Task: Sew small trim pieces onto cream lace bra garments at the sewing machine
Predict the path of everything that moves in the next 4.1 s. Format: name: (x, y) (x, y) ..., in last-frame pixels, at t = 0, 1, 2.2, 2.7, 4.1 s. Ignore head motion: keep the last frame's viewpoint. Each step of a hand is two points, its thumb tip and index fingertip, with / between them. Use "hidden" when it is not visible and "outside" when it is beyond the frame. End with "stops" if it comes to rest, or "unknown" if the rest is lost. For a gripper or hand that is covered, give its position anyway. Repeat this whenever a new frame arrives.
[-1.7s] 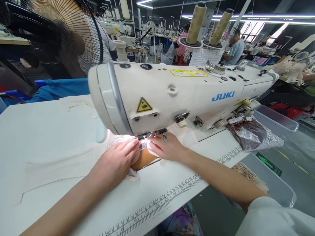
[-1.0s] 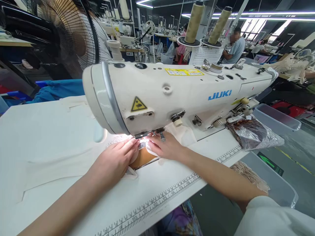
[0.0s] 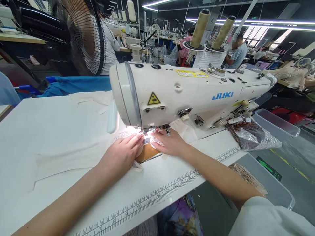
cream lace bra: (134, 136) (134, 136) (111, 118) (102, 114) (102, 114)
cream lace bra: hidden hidden outside outside (147, 162)
left hand: (132, 150)/(144, 140) (132, 151)/(143, 140) (109, 150)/(119, 142) outside (111, 154)/(120, 151)

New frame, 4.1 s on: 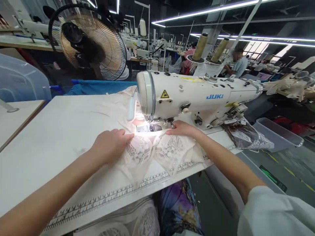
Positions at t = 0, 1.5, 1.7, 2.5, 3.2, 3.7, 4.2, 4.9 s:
cream lace bra: (153, 151) hidden hidden (157, 134) (147, 135) stops
small brown ribbon bow: hidden hidden (235, 127) (237, 129) (152, 134) stops
right hand: (165, 133)/(172, 132) (237, 130)/(231, 128) (236, 131)/(232, 130) (235, 130)/(234, 132) (156, 133)/(159, 135) (156, 134)/(158, 136) unknown

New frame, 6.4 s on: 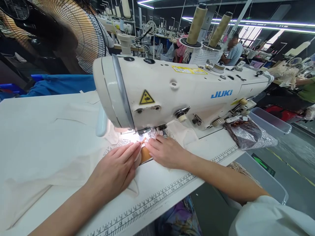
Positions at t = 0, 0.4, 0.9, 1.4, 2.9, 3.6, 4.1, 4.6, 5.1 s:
cream lace bra: (136, 143) (137, 143) (136, 143) (136, 143) (132, 136) stops
left hand: (134, 163)/(145, 147) (134, 163)/(143, 148) (135, 163)/(145, 147) (136, 163)/(146, 147) (130, 152)/(139, 142) (130, 151)/(140, 142) (131, 152)/(141, 142) stops
right hand: (150, 150)/(148, 145) (147, 142)/(149, 142) (147, 142)/(149, 142) (149, 148)/(146, 143) (147, 145)/(145, 138) (148, 143)/(147, 140) stops

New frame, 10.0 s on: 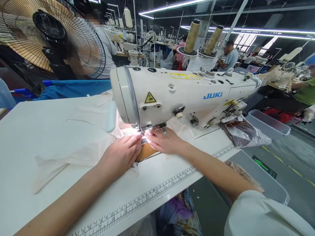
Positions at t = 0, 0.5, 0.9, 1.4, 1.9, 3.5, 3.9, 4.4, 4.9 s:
cream lace bra: (136, 134) (135, 136) (136, 135) (135, 137) (133, 141) (101, 115) stops
cream lace bra: hidden hidden hidden hidden hidden outside outside outside (141, 172)
left hand: (138, 149)/(144, 140) (136, 150)/(143, 141) (135, 149)/(142, 139) (135, 146)/(140, 138) (133, 146)/(140, 142) outside outside/(110, 228) outside (103, 163)/(114, 152)
right hand: (150, 141)/(148, 137) (150, 142)/(147, 137) (149, 142)/(144, 136) (149, 142)/(146, 138) (152, 142)/(150, 140) outside/(137, 222) outside outside (160, 140)/(162, 140)

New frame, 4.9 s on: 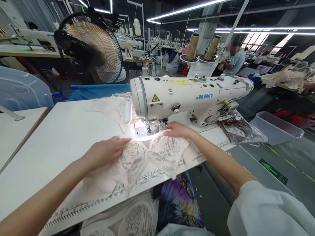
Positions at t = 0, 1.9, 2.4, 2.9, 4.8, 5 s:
cream lace bra: (148, 154) hidden hidden (155, 134) (145, 133) (146, 132)
small brown ribbon bow: hidden (209, 139) (206, 139) (203, 136) (150, 131) (151, 131)
right hand: (163, 134)/(165, 134) (214, 141)/(213, 143) (209, 137)/(206, 137) (209, 137)/(208, 138) unknown

